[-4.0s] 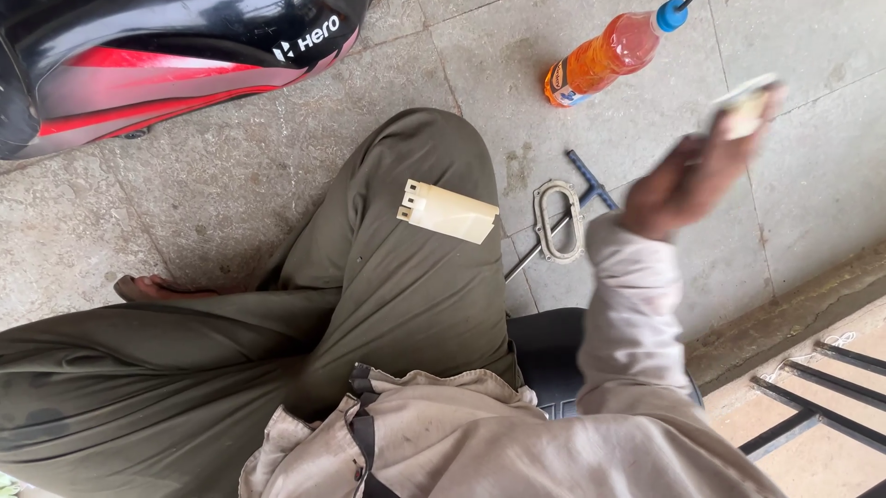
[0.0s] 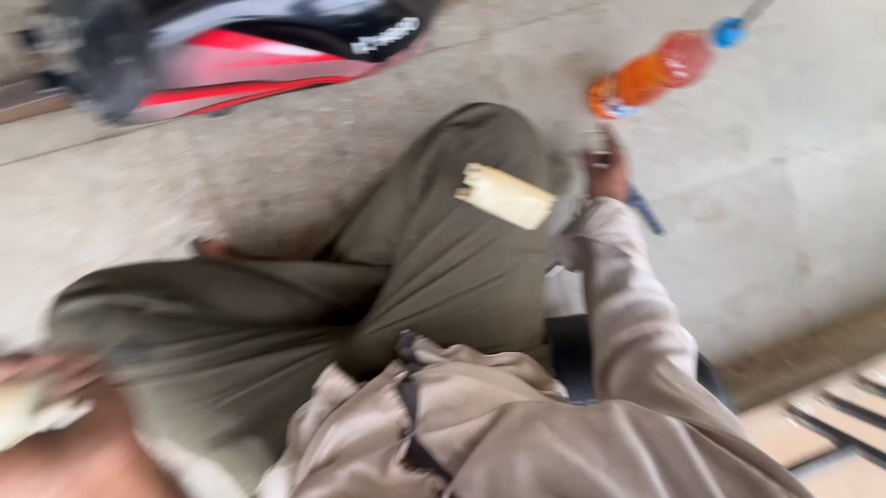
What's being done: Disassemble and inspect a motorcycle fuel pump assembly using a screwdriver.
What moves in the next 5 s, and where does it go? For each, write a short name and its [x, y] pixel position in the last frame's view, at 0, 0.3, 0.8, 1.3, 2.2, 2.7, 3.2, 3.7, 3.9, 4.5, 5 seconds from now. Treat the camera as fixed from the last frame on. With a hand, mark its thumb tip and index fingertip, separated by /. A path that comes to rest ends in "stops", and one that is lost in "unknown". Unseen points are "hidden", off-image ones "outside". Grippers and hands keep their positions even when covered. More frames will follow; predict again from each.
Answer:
cream fuel pump assembly with black hose: hidden [169, 268] [108, 283] [146, 318] [184, 317] [210, 328] [258, 330] [300, 309] [296, 342] [299, 407] [252, 438]
small rectangular fuel strainer: [599, 145] [608, 216] [619, 228] stops
right hand: [603, 157]/[613, 136] [616, 212]/[627, 186] unknown

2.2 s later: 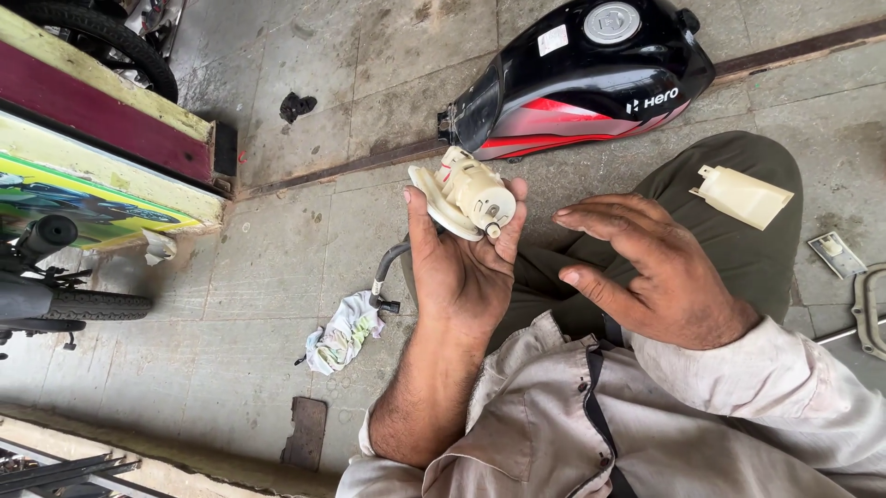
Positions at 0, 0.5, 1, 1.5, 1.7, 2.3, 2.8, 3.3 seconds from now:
cream fuel pump assembly with black hose: [465, 195] [479, 199] [500, 209] [516, 222] [509, 241] [504, 277] [476, 279] [461, 298]
left hand: [404, 191]/[468, 166] [431, 199]/[497, 179] [477, 228]/[521, 203] [480, 244]/[524, 213] [476, 253]/[518, 218] [466, 278]/[520, 227] [450, 281]/[512, 264] [436, 299]/[499, 286]
right hand: [567, 279]/[563, 221] [574, 281]/[571, 220] [550, 293]/[554, 208] [537, 305]/[551, 205] [532, 322]/[544, 225] [529, 353]/[525, 286] outside/[594, 489] outside

